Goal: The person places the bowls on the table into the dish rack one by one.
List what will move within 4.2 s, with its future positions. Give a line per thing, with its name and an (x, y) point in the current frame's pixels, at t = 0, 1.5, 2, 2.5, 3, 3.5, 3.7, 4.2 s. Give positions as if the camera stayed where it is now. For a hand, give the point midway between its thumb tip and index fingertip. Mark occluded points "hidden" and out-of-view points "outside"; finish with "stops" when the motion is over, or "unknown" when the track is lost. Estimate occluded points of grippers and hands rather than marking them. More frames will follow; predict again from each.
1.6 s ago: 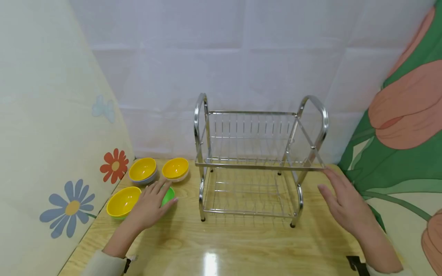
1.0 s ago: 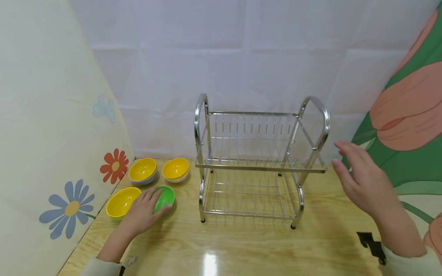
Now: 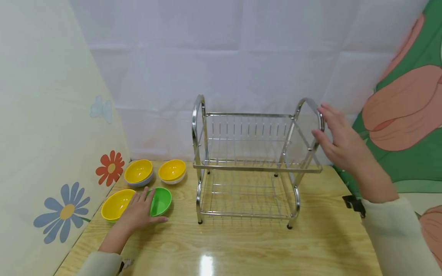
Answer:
small green bowl: (160, 201) (170, 201) stops
left hand: (161, 206) (170, 205) stops

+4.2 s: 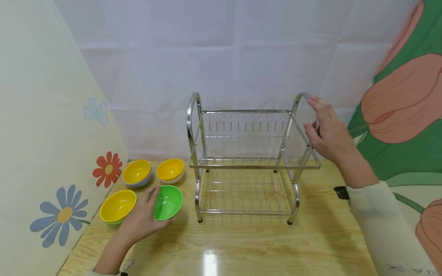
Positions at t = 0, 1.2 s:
small green bowl: (166, 202) (187, 207)
left hand: (166, 204) (188, 209)

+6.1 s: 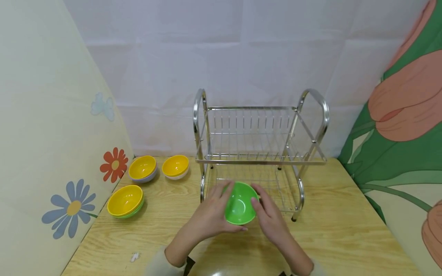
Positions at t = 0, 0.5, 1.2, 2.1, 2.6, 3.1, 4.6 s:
small green bowl: (240, 203) (242, 203) (243, 202) (243, 201) (243, 202) (245, 199) (241, 191)
left hand: (242, 207) (244, 207) (245, 205) (245, 204) (243, 206) (234, 205) (183, 179)
right hand: (254, 193) (252, 192) (252, 190) (253, 189) (252, 185) (253, 181) (238, 177)

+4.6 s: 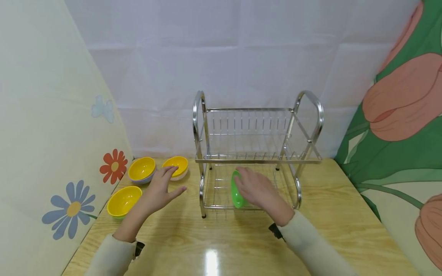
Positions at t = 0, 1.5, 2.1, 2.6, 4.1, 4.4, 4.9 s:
small green bowl: (240, 190) (228, 193) (224, 193) stops
left hand: (182, 179) (181, 167) (180, 166) stops
right hand: (236, 177) (223, 181) (219, 181) stops

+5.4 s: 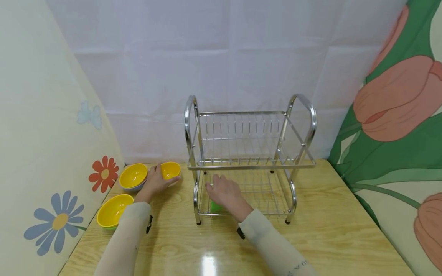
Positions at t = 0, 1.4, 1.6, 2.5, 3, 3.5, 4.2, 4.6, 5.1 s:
small yellow bowl: (169, 171) (170, 168) (170, 169) (166, 180) (175, 188) (190, 195) (206, 196) (214, 196) (220, 196)
left hand: (169, 171) (169, 168) (169, 169) (166, 180) (176, 188) (192, 194) (209, 195) (216, 196) (221, 197)
right hand: (212, 187) (211, 185) (211, 186) (211, 183) (212, 177) (219, 173) (227, 177) (229, 179) (228, 181)

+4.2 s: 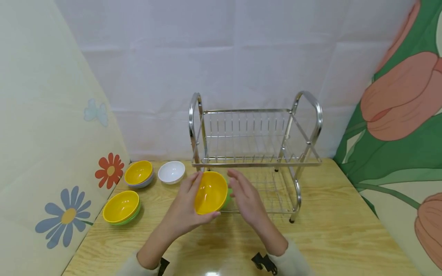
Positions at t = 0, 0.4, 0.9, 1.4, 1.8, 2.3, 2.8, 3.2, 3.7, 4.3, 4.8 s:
small yellow bowl: (210, 193) (217, 194) (223, 193) (227, 196) (229, 196) (234, 193) (242, 189) (246, 186) (247, 187) (244, 189) (242, 190)
left hand: (213, 193) (219, 193) (225, 194) (229, 195) (230, 197) (225, 196) (205, 193) (193, 188) (182, 182) (179, 177) (177, 176)
right hand: (231, 174) (232, 177) (232, 178) (233, 179) (236, 178) (240, 175) (246, 175) (250, 175) (249, 172) (244, 173) (242, 176)

